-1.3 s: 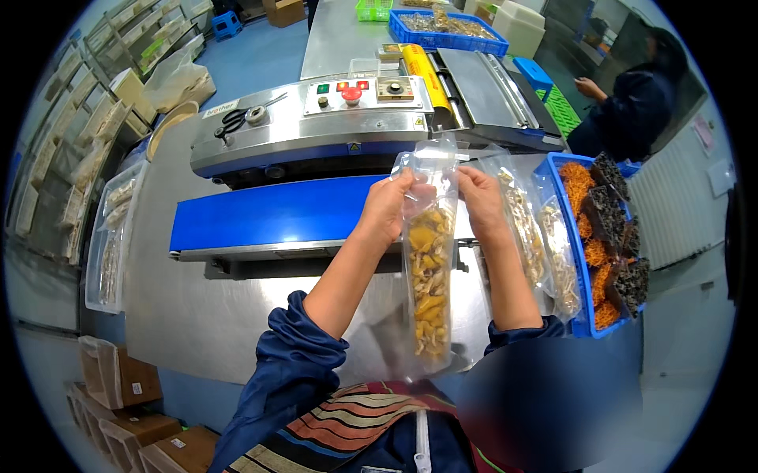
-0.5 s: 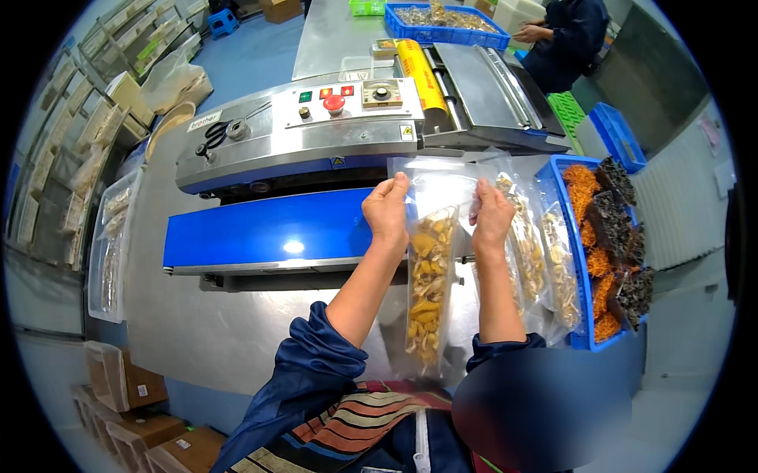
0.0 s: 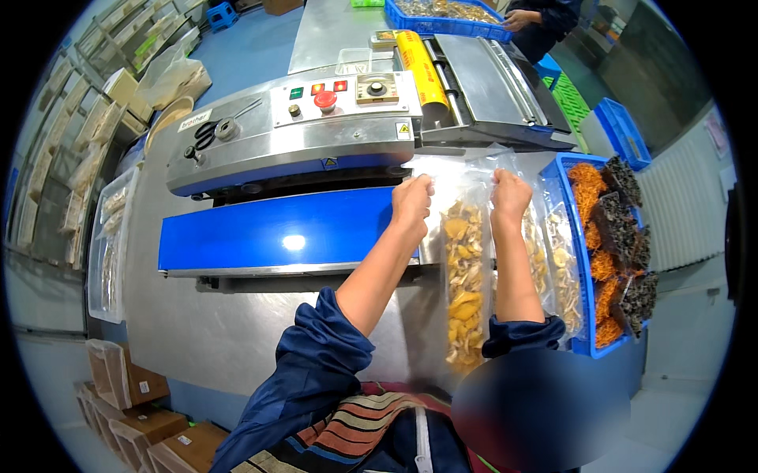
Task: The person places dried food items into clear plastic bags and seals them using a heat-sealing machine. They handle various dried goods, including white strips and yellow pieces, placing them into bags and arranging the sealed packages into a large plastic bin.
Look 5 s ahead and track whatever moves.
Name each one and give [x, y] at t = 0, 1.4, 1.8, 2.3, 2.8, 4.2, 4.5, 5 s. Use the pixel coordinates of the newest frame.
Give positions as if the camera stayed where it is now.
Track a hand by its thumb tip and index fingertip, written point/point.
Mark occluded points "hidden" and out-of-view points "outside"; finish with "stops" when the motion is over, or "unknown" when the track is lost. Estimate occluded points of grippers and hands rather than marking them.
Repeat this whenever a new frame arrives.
clear bag of dried yellow mushrooms: [465, 272] [383, 277] [171, 289] stops
clear bag of dried yellow mushrooms: [534, 246] [534, 246] [519, 230] [562, 227] [460, 323] [436, 272] [404, 276] [350, 298]
left hand: [430, 180]/[431, 186] [300, 192]/[302, 193] [218, 247]/[220, 243] [254, 231]/[259, 222] [417, 199]/[428, 201] [404, 173]/[408, 179] [371, 172]/[377, 178] [279, 246]/[285, 240]
right hand: [498, 171]/[495, 178] [411, 167]/[409, 177] [523, 220]/[534, 208] [554, 272]/[568, 263] [458, 369]/[494, 348] [474, 166]/[472, 172] [440, 164]/[438, 168] [402, 171]/[400, 180]

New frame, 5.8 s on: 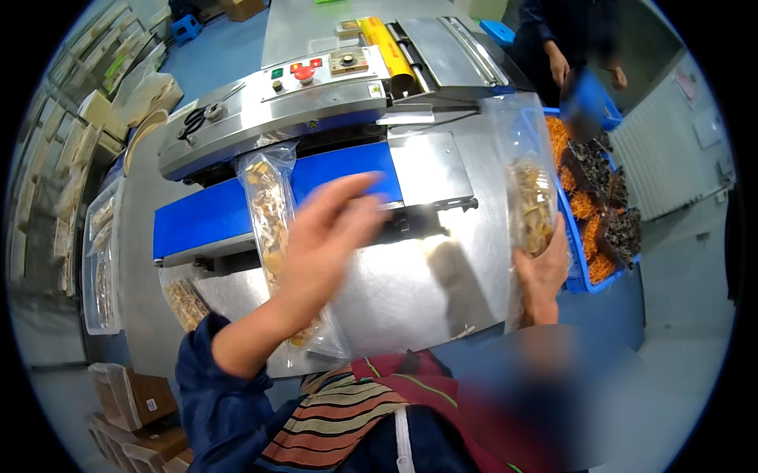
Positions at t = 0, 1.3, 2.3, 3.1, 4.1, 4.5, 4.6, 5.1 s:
clear bag of dried yellow mushrooms: [275, 236] [275, 236] [275, 236] [161, 363] [144, 315] [153, 347] stops
clear bag of dried yellow mushrooms: [532, 207] [438, 242] [396, 238] [226, 296] stops
clear bag of dried yellow mushrooms: [541, 212] [541, 212] [541, 212] [541, 212] [543, 212] [536, 215] [536, 228] [495, 264]
left hand: [363, 209]/[361, 181] [400, 149]/[406, 160] [346, 146]/[349, 151] [207, 355]/[177, 375] [134, 315]/[119, 313] [305, 293]/[301, 266] [410, 279]/[412, 252] [461, 174]/[462, 175]
right hand: [522, 249]/[561, 216] [467, 147]/[462, 155] [411, 140]/[407, 147] [460, 178]/[460, 185] [535, 250]/[554, 241] [539, 247]/[564, 228] [539, 260]/[564, 242] [489, 329]/[531, 300]

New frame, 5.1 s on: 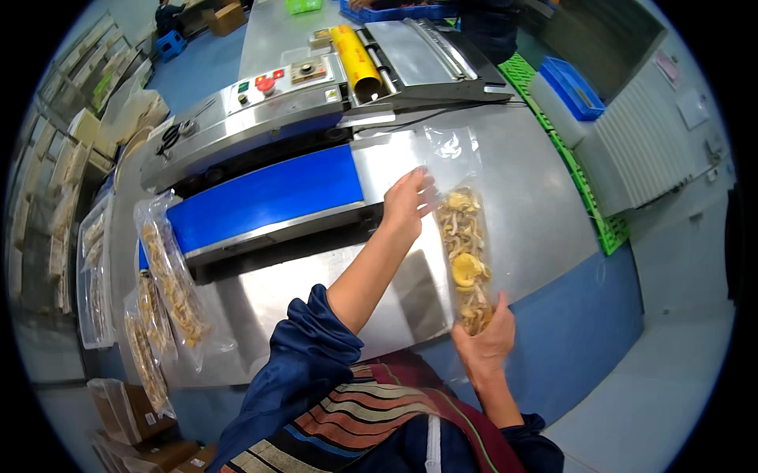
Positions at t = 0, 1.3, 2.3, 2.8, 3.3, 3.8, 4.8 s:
clear bag of dried yellow mushrooms: [173, 274] [173, 274] [173, 274] [173, 274] [173, 274] [188, 308] [130, 300]
clear bag of dried yellow mushrooms: [465, 258] [400, 244] [393, 245] [358, 252] [322, 224] stops
left hand: [420, 170]/[424, 171] [347, 142]/[351, 151] [316, 143]/[317, 147] [265, 160]/[268, 161] [218, 324]/[211, 340] [214, 313]/[189, 322] [153, 367]/[157, 371]
right hand: [462, 324]/[504, 292] [417, 135]/[416, 143] [382, 121]/[382, 127] [343, 134]/[345, 138] [365, 220]/[371, 230] [374, 303]/[376, 308] [311, 369]/[315, 371]

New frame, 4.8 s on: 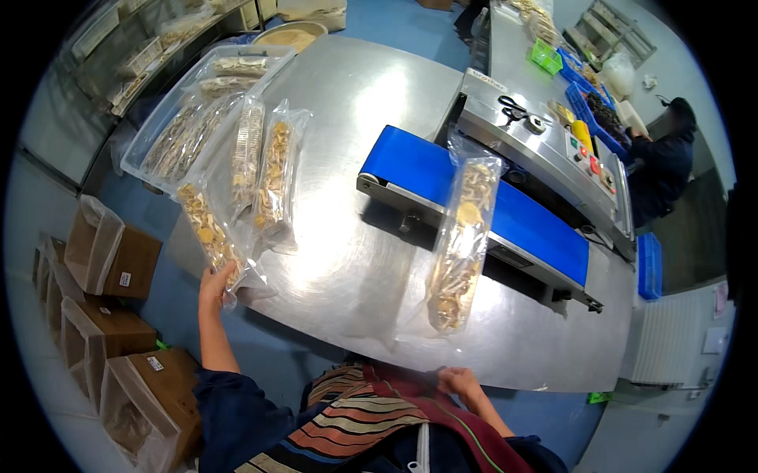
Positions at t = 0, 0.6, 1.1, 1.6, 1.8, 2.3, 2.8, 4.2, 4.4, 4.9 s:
clear bag of dried yellow mushrooms: [246, 154] [246, 154] [246, 154] [246, 154] [246, 154] [246, 154] [260, 149] [183, 126] [183, 126] hidden
clear bag of dried yellow mushrooms: [210, 231] [170, 314] [112, 286] [126, 163] [155, 129] [180, 128] [174, 117] [174, 117] [174, 117] hidden
clear bag of dried yellow mushrooms: [463, 240] [463, 240] [412, 203] [415, 201] [325, 190] [225, 151] [247, 160] [214, 137] [214, 137] hidden
left hand: [233, 264]/[225, 267] [179, 361]/[185, 352] [135, 338]/[137, 327] [134, 193]/[141, 193] [147, 160]/[147, 154] [176, 146]/[172, 139] [225, 166]/[235, 145] [185, 133]/[183, 121] [202, 150]/[205, 125] [202, 147]/[203, 138]
right hand: [440, 372]/[440, 376] [448, 355]/[447, 359] [352, 216]/[409, 201] [344, 206]/[371, 190] [253, 180]/[274, 160] [195, 143]/[213, 142] [240, 185]/[272, 173] [177, 155]/[190, 146] [174, 212]/[180, 211] [188, 364]/[193, 366]

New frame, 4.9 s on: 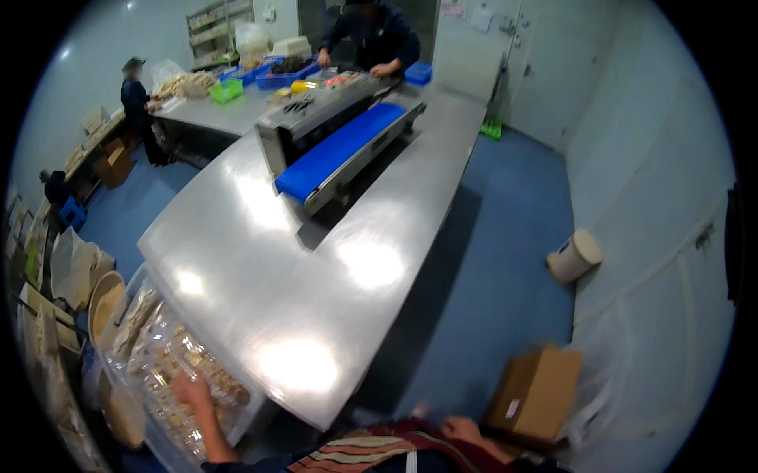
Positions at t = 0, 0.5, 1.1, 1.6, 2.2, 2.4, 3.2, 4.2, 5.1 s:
left hand: [206, 372]/[194, 372] [440, 317]/[437, 313] [494, 194]/[492, 193] [494, 140]/[493, 139] [464, 106]/[461, 105] [461, 112]/[460, 112] [422, 90]/[421, 92] [488, 116]/[489, 116] [544, 152]/[546, 154]
right hand: [443, 428]/[444, 426] [496, 335]/[494, 337] [547, 312]/[547, 316] [533, 175]/[533, 177] [539, 159]/[539, 161] [533, 149]/[533, 152] [461, 97]/[462, 99] [416, 97]/[414, 99] [476, 120]/[475, 120]

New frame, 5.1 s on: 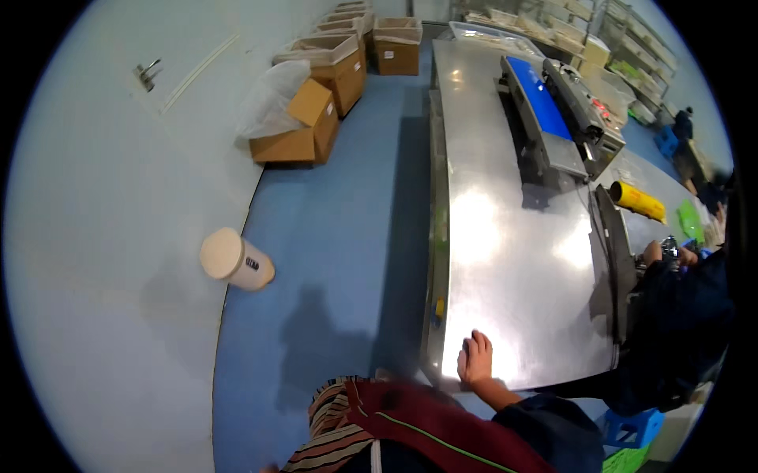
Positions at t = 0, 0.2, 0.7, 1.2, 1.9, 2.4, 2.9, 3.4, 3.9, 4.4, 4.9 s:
left hand: [266, 435]/[261, 434] [234, 381]/[232, 386] [430, 128]/[430, 121] [569, 86]/[574, 85] [600, 99]/[600, 101] [439, 204]/[441, 204] [448, 337]/[464, 351] [464, 448]/[465, 442] [486, 377]/[482, 371] [608, 450]/[604, 448] [668, 398]/[664, 394]
right hand: [464, 352]/[466, 340] [467, 354]/[468, 342] [468, 358]/[477, 354] [470, 266]/[472, 272] [457, 247]/[458, 254] [396, 248]/[398, 250] [391, 367]/[391, 369] [306, 437]/[301, 433] outside outside [640, 453]/[637, 455]

